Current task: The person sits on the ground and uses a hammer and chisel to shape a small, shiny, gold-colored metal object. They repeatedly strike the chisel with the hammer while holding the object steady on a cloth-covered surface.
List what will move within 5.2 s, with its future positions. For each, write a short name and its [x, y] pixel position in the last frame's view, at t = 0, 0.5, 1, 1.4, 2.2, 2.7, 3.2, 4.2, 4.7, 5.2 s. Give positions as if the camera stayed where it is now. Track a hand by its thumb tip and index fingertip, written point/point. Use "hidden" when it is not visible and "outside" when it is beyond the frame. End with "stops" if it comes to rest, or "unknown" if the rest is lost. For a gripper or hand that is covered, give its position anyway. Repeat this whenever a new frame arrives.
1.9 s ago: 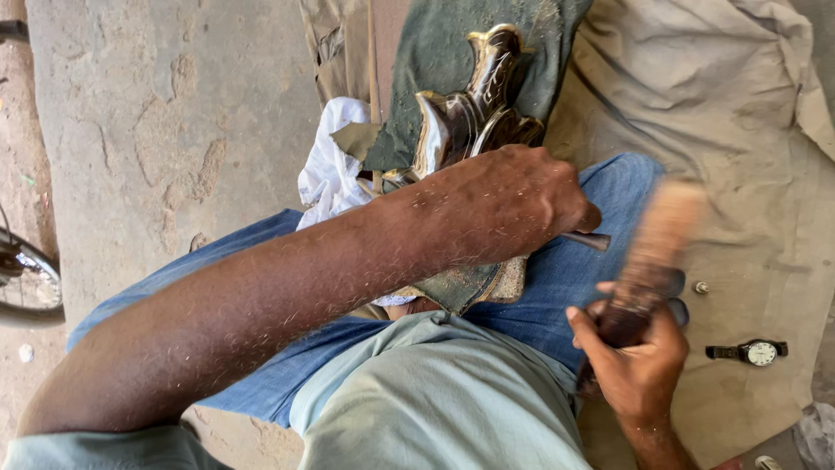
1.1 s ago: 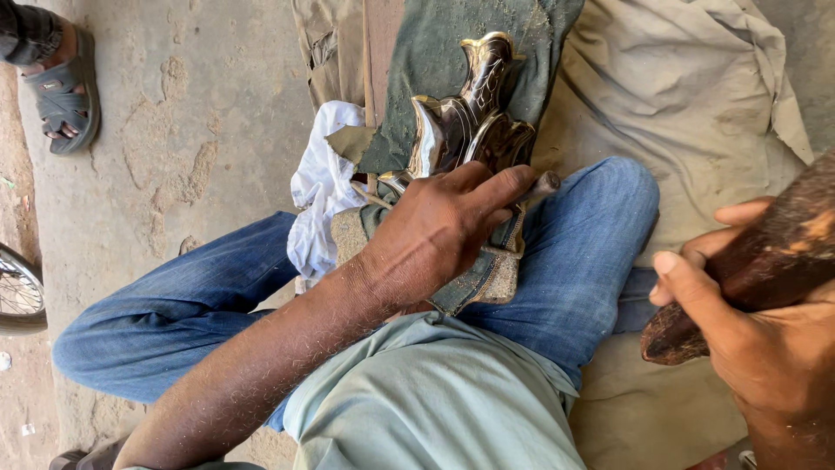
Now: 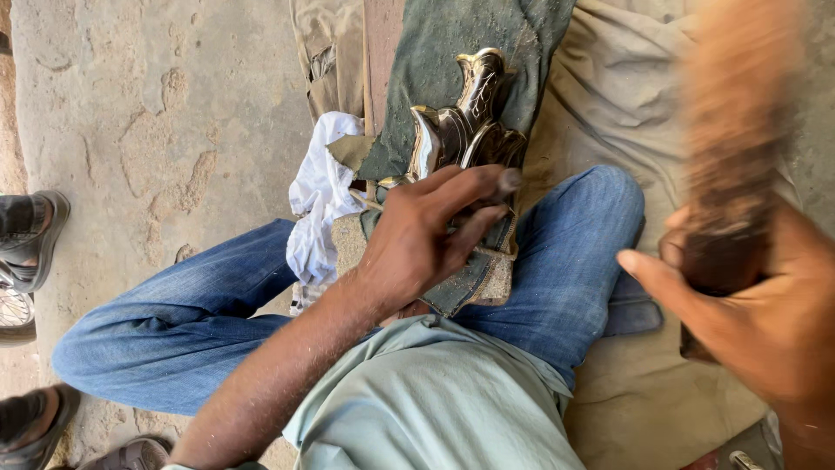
wooden mallet stick: [731, 170] [738, 201] [705, 252] [650, 280] [619, 326] [668, 351] [675, 314] [721, 223] [755, 286] [770, 249]
small steel chisel: [500, 189] [524, 181] [561, 205] [566, 218] [562, 239] [554, 244] [560, 231] [499, 229] [526, 178] [528, 181]
left hand: [493, 218]/[502, 183] [511, 210]/[532, 159] [507, 217]/[569, 182] [531, 212]/[577, 200] [552, 211]/[550, 220] [549, 218]/[550, 232] [550, 212]/[566, 217] [481, 238]/[492, 205] [510, 209]/[529, 164] [511, 210]/[531, 157]
right hand: [638, 258]/[677, 231] [660, 288]/[694, 256] [650, 303]/[680, 279] [621, 337]/[644, 325] [572, 362]/[594, 350] [589, 353]/[617, 345] [585, 332]/[594, 339] [647, 286]/[677, 272] [691, 298]/[738, 260] [703, 268]/[735, 228]

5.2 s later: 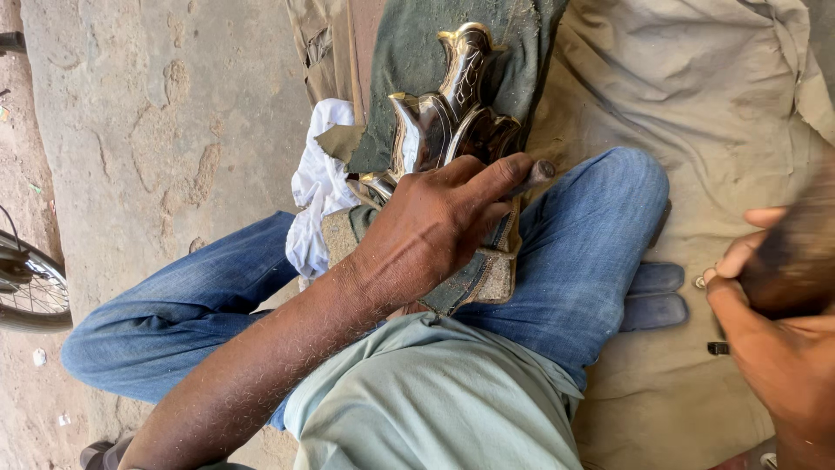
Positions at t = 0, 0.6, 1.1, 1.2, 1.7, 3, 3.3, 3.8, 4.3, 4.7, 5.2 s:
wooden mallet stick: [796, 255] [797, 247] [770, 210] [685, 216] [743, 228] [775, 267] [684, 235] [733, 288] [695, 290] [717, 300] [769, 218]
small steel chisel: [526, 181] [535, 196] [535, 188] [534, 188] [481, 147] [560, 191] [570, 181] [361, 73] [388, 97] [399, 93] [423, 142]
shiny gold-colored metal ornament: [451, 137] [451, 137] [451, 137] [451, 137] [451, 137] [451, 137] [451, 137] [451, 137] [447, 175] [434, 192] [409, 171]
left hand: [507, 213]/[528, 156] [510, 218]/[534, 177] [503, 217]/[541, 166] [501, 214]/[534, 169] [475, 193]/[477, 122] [529, 207]/[587, 165] [529, 203]/[580, 154] [396, 128]/[359, 57] [409, 122]/[395, 81] [413, 115]/[410, 73] [438, 170]/[419, 123]
right hand: [718, 273]/[758, 230] [714, 270]/[721, 243] [692, 289]/[726, 252] [709, 292]/[741, 242] [663, 281]/[693, 239] [676, 290]/[708, 270] [676, 301]/[688, 252] [641, 327]/[680, 288] [643, 327]/[665, 288] [659, 337]/[684, 297] [692, 238]/[773, 114]

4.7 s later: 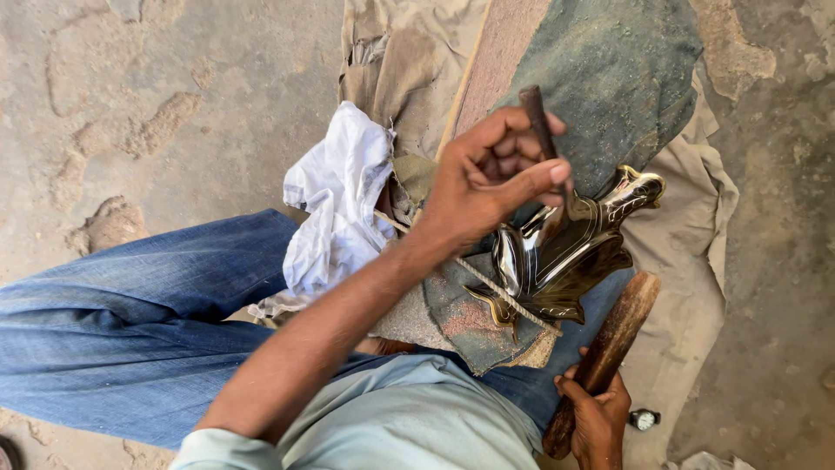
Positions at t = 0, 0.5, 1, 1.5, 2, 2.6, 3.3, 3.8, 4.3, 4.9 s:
wooden mallet stick: [604, 359] [768, 342] [794, 89] outside outside [720, 165] [748, 173] [770, 180] [734, 320] [819, 438]
small steel chisel: [545, 141] [526, 187] [536, 173] [559, 188] [558, 188] [537, 187] [557, 188] [575, 186] [602, 236] [583, 268]
shiny gold-colored metal ornament: [565, 248] [577, 229] stops
left hand: [559, 169]/[561, 129] [533, 218]/[529, 168] [534, 213]/[536, 156] [549, 221]/[569, 161] [550, 222]/[561, 166] [539, 223]/[531, 169] [552, 222]/[551, 166] [566, 222]/[582, 161] [575, 252]/[626, 218] [566, 261]/[596, 261]
right hand: [560, 379]/[581, 351] [713, 339]/[778, 279] [797, 237]/[812, 194] [786, 297]/[803, 260] [799, 300]/[816, 265] [800, 241]/[812, 209] [791, 256]/[804, 225] [766, 284]/[783, 256] [699, 389]/[726, 364] [707, 371]/[744, 383]

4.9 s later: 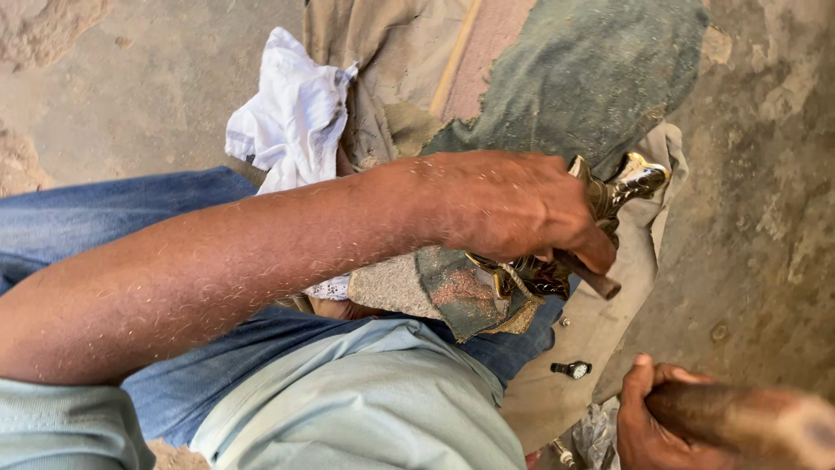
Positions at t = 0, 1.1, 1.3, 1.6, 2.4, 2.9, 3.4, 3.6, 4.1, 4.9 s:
wooden mallet stick: [744, 418] [732, 267] [793, 203] [707, 196] [728, 89] [776, 98] [786, 203] [771, 249] [748, 348] [744, 380]
small steel chisel: [583, 272] [581, 206] [587, 189] [561, 184] [538, 172] [562, 162] [588, 189] [596, 205] [604, 236] [600, 196]
left hand: [567, 262]/[597, 265] [555, 229]/[617, 182] [558, 218]/[600, 163] [551, 216]/[575, 150] [544, 215]/[549, 150] [553, 208]/[561, 142] [569, 224]/[603, 161] [565, 228]/[619, 181] [571, 249]/[637, 223] [580, 216]/[628, 177]
right hand: [657, 356]/[686, 367] [723, 330]/[740, 329] [737, 312]/[753, 315] [758, 266]/[778, 273] [732, 219]/[751, 199] [712, 207]/[731, 183] [705, 270]/[729, 246] [702, 305]/[725, 277] [662, 343]/[693, 342] [692, 355]/[755, 353]

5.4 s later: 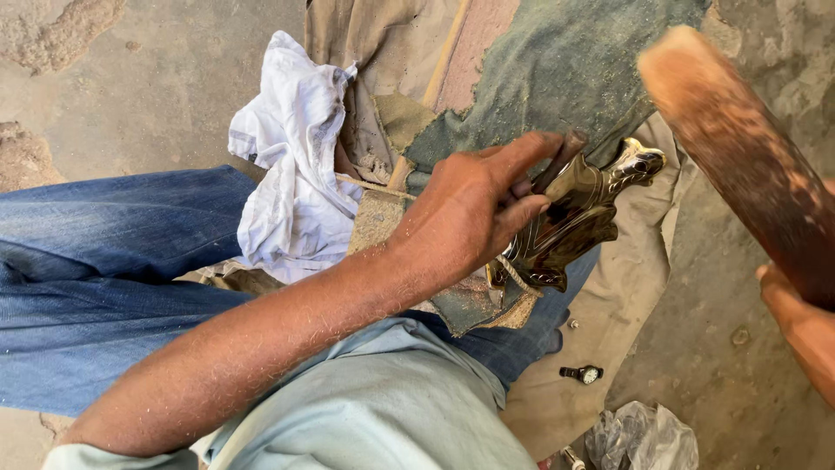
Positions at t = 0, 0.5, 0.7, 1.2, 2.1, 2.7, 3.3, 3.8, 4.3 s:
wooden mallet stick: [754, 176] [676, 176] [748, 91] [673, 176] [741, 284] [716, 317] [777, 208] [777, 172] [739, 96]
small steel chisel: [555, 166] [521, 186] [525, 181] [525, 187] [592, 235] [601, 247] [573, 177] [552, 192] [529, 185]
left hand: [548, 207]/[562, 143] [531, 216]/[526, 156] [525, 221]/[515, 169] [529, 219]/[517, 168] [555, 233]/[616, 216] [554, 248]/[612, 250] [558, 211]/[587, 155] [545, 222]/[571, 169] [529, 219]/[527, 166]
right hand: [740, 300]/[751, 284] [744, 230]/[754, 213] [740, 213]/[750, 196] [730, 247]/[741, 231] [685, 331]/[709, 330] [657, 324]/[681, 326] [727, 324]/[759, 288] [751, 333]/[771, 301] [747, 274]/[763, 246]

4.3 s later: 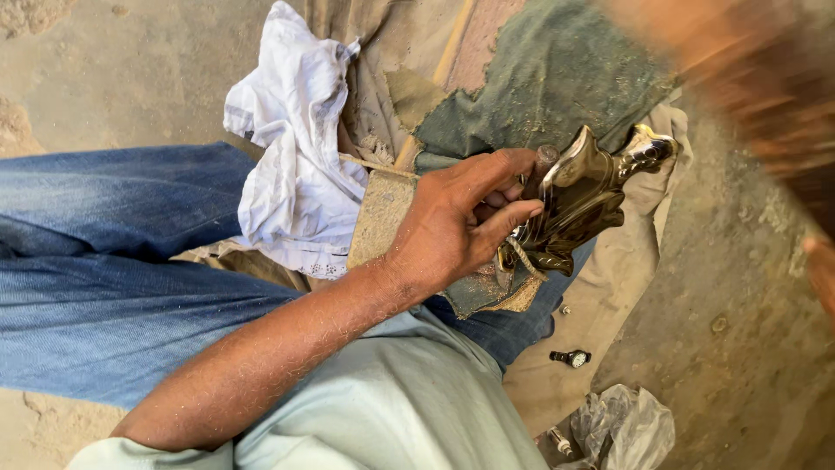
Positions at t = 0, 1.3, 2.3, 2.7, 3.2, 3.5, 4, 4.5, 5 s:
wooden mallet stick: [757, 85] [765, 97] [820, 247] [772, 288] [756, 376] [745, 347] [771, 231] [744, 199] [688, 192]
small steel chisel: [536, 176] [501, 200] [583, 210] [592, 232] [591, 258] [595, 198] [568, 189] [551, 186] [528, 189]
left hand: [536, 211]/[536, 156] [521, 219]/[489, 205] [557, 238]/[583, 192] [565, 257]/[608, 214] [562, 256]/[624, 250] [571, 223]/[617, 180] [548, 219]/[575, 164] [539, 223]/[553, 173] [533, 219]/[529, 168]
right hand: [755, 270]/[773, 242] [730, 215]/[752, 191] [726, 333]/[755, 321] [703, 356]/[724, 345] [651, 338]/[676, 353] [641, 338]/[658, 340] [739, 325]/[762, 293] [749, 307]/[767, 278] [737, 266]/[752, 239]

